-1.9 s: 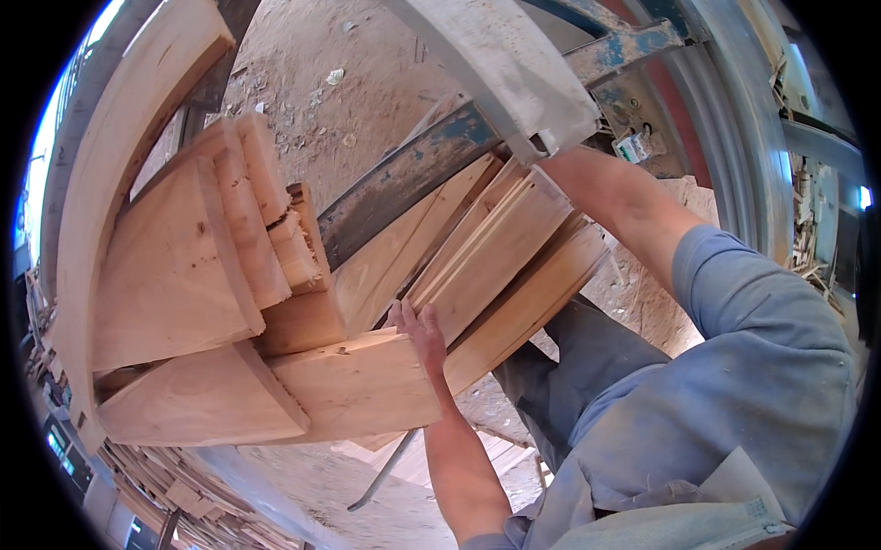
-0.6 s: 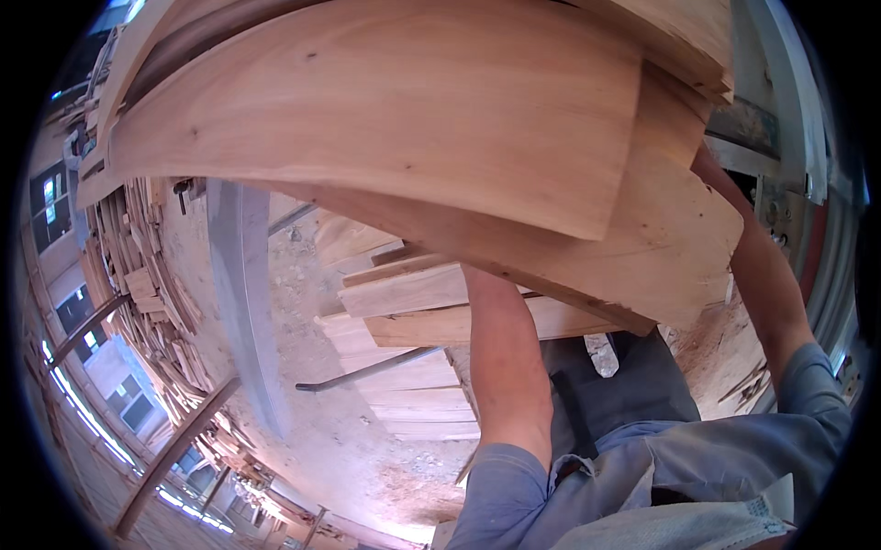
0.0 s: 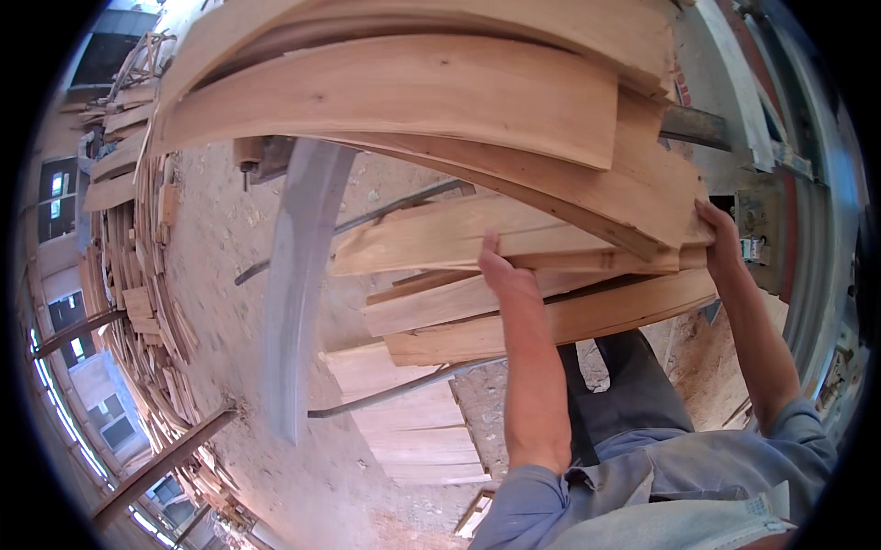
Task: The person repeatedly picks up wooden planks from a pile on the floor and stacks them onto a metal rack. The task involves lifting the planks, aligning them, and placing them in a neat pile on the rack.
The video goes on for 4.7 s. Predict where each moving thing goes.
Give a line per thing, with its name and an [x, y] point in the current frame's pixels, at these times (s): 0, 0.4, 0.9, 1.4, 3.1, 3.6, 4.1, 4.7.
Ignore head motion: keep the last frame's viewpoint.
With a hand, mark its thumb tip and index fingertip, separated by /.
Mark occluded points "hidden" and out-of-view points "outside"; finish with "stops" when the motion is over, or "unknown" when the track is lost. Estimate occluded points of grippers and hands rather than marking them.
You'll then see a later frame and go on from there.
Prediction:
bundle of long rough planks: [516, 236] [599, 280] [706, 392] [693, 398] [779, 167] [814, 178] stops
small bundle of wooden planks: [427, 117] [427, 117] [427, 117] [427, 117] [427, 117] [427, 117] [391, 110] [515, 273]
left hand: [493, 229]/[496, 224] [548, 282]/[553, 272] [660, 391]/[664, 363] [544, 375]/[559, 347] [670, 332]/[657, 322] [368, 232]/[344, 225] [395, 108]/[396, 116] [616, 343]/[594, 306]
right hand: [704, 203]/[688, 202] [768, 311]/[753, 303] [812, 423]/[805, 420] [786, 428]/[777, 433] [833, 267]/[840, 258] [749, 313]/[754, 284] [623, 204]/[613, 188] [664, 313]/[634, 263]

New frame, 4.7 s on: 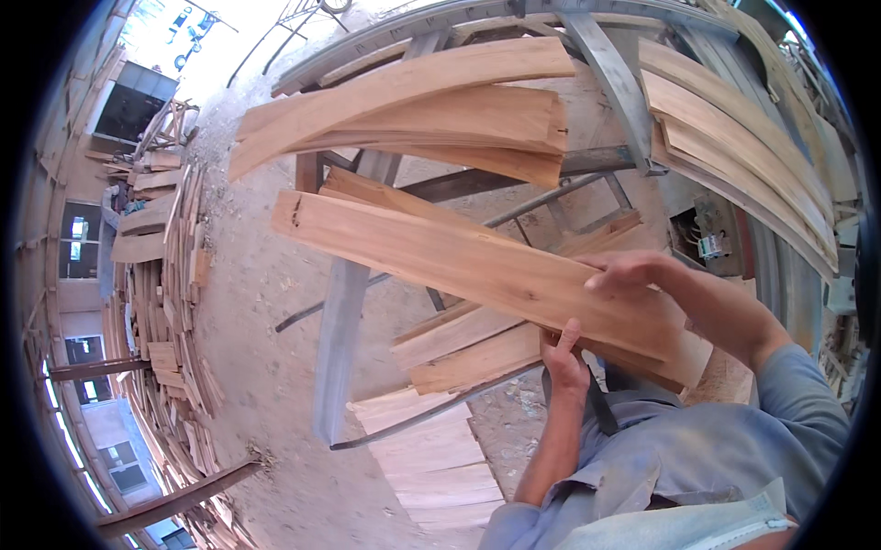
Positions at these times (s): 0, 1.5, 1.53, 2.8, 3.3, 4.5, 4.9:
small bundle of wooden planks: [482, 272] [506, 260] [505, 259] [564, 220] stops
stack of smooth wooden planks: [406, 113] [406, 113] [406, 113] [406, 113] [418, 106] [441, 225] [528, 282]
left hand: [566, 318]/[551, 300] [457, 338]/[453, 341] [456, 349]/[452, 352] [505, 416]/[492, 414] [458, 235]/[447, 229] [512, 276]/[475, 269] [473, 295]/[499, 273]
right hand: [592, 286]/[575, 266] [558, 242]/[550, 232] [557, 239]/[549, 229] [581, 236]/[558, 215] [554, 67]/[558, 47] [587, 290]/[549, 244] [716, 366]/[677, 325]

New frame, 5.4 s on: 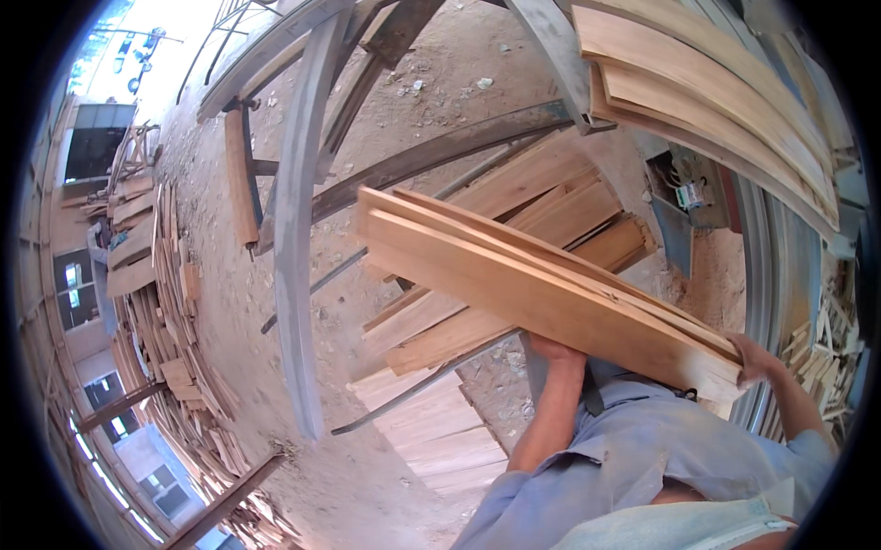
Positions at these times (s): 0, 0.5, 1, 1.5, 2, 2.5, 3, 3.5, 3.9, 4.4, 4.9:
stack of smooth wooden planks: [544, 291] [533, 289] [498, 252] [490, 237] [512, 213] [508, 209] [482, 214] [483, 215] [491, 223] [485, 217] [485, 217]
stack of orange-brown planks: [461, 334] [461, 334] [461, 334] [461, 334] [461, 334] [461, 334] [461, 334] [461, 334] [461, 334] [551, 310] [546, 313]
left hand: [528, 315]/[539, 292] [475, 306]/[485, 283] [407, 289]/[421, 268] [413, 252]/[424, 245] [425, 220]/[431, 224] [424, 219]/[430, 225] [406, 239]/[408, 243] [414, 199]/[408, 210] [425, 221]/[424, 239] [412, 340]/[411, 351] [445, 357]/[450, 347]
right hand: [737, 389]/[724, 342] [721, 312]/[689, 270] [604, 218]/[565, 198] [628, 193]/[611, 178] [617, 161]/[609, 157] [611, 168]/[607, 163] [600, 142]/[601, 131] [590, 142]/[593, 132] [574, 144]/[578, 134] [697, 242]/[689, 241] [661, 248]/[646, 234]

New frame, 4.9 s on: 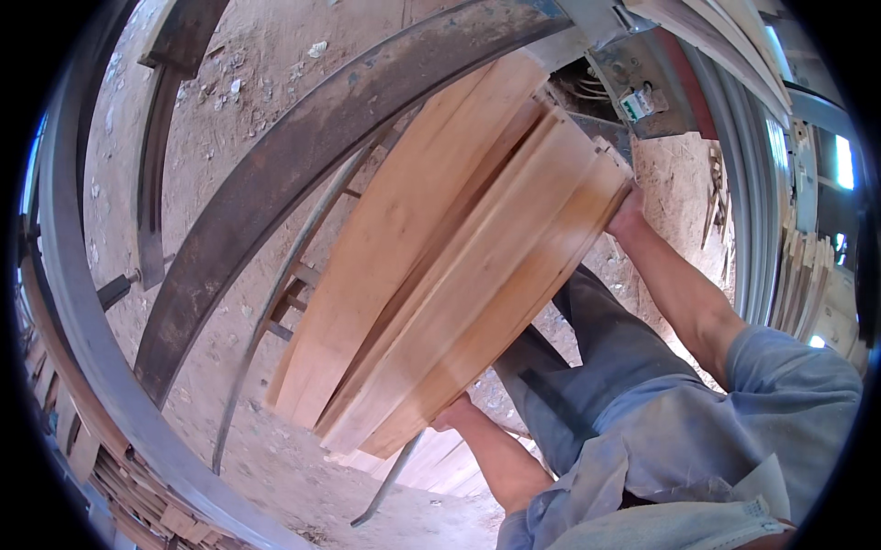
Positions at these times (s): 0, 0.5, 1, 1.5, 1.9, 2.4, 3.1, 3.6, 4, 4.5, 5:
stack of orange-brown planks: [512, 305] [498, 300] [521, 269] stops
left hand: [418, 409]/[415, 391] [408, 407]/[407, 389] [400, 317]/[330, 320] [355, 71]/[325, 77] [350, 99]/[319, 122] [430, 155]/[387, 176] [487, 238]/[458, 296] [448, 264]/[415, 298] [444, 285]/[408, 287] [503, 228]/[483, 240] [519, 223]/[497, 239]
right hand: [623, 175]/[597, 163] [625, 175]/[596, 181] [604, 225]/[600, 228] [640, 316]/[633, 304] [728, 279]/[722, 259] [767, 167]/[766, 144] outside outside [724, 18]/outside [743, 51]/outside [725, 36]/outside

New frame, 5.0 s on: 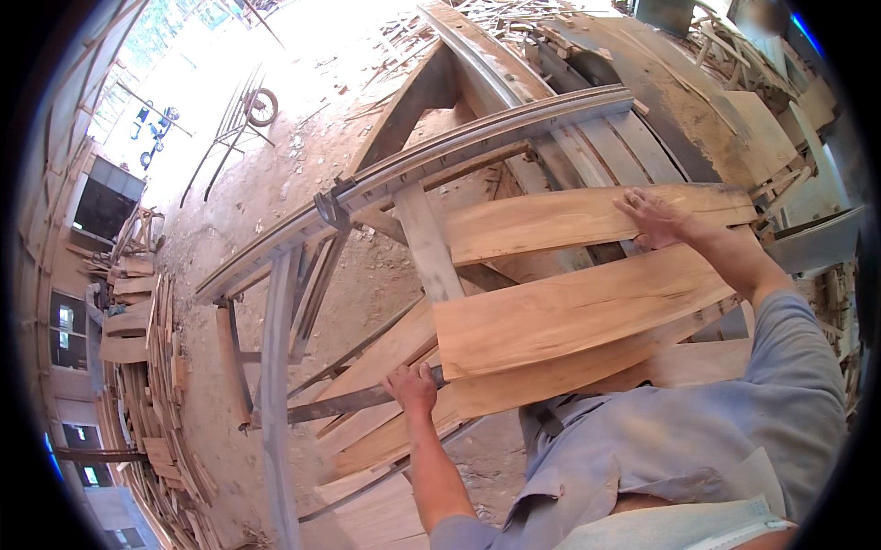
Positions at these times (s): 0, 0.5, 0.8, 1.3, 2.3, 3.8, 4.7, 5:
single flat wooden plank: [592, 217] [560, 187] [525, 227] [514, 227] [516, 182] [498, 158] [495, 188] [478, 169]
metal sliding saw table with fence: [428, 247] [432, 259] [416, 209] [416, 209] [444, 254] [418, 201] [430, 258] [430, 258]
left hand: [423, 365]/[421, 371] [425, 369]/[422, 375] [403, 361]/[392, 358] [323, 221]/[314, 230] [421, 176]/[392, 153] [445, 143]/[419, 114] [475, 198]/[473, 197] [484, 173]/[484, 170]
right hand: [641, 237]/[619, 199] [603, 159]/[587, 156] [552, 203]/[533, 183] [564, 229]/[545, 208] [554, 155]/[556, 148] [531, 129]/[532, 117] [572, 158]/[566, 143] [554, 119]/[544, 97]

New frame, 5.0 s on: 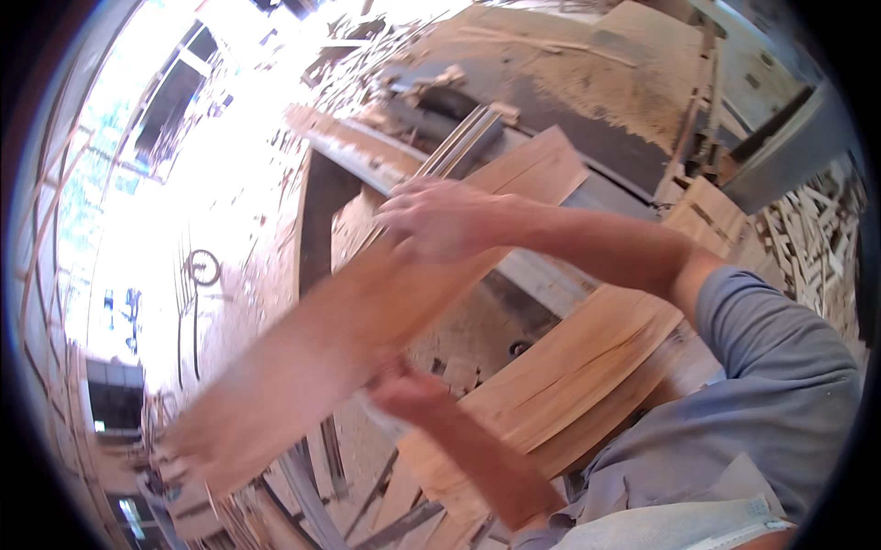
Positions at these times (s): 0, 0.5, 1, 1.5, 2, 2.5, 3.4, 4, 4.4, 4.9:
single flat wooden plank: [379, 302] [318, 131] [433, 283] [415, 284] [417, 275] [422, 238] [389, 228] [405, 273] [397, 286] [356, 353]
metal sliding saw table with fence: [379, 412] [379, 412] [379, 412] [379, 412] [363, 405] [352, 385] [323, 367] [350, 385] [358, 417] [358, 417]
left hand: [356, 366]/[360, 352] [420, 260]/[331, 232] [410, 337]/[407, 308] [384, 342]/[385, 317] [385, 351]/[380, 315] [375, 285]/[329, 258] [356, 266]/[317, 241] [390, 280]/[343, 268] [392, 317]/[390, 315] [382, 370]/[372, 368]
right hand: [395, 256]/[373, 232] [340, 145]/[336, 136] [459, 273]/[461, 265] [435, 295]/[431, 291] [465, 203]/[463, 196] [445, 201]/[443, 198] [420, 188]/[418, 183] [457, 195]/[449, 191] [477, 199]/[468, 187] [585, 132]/[581, 129]

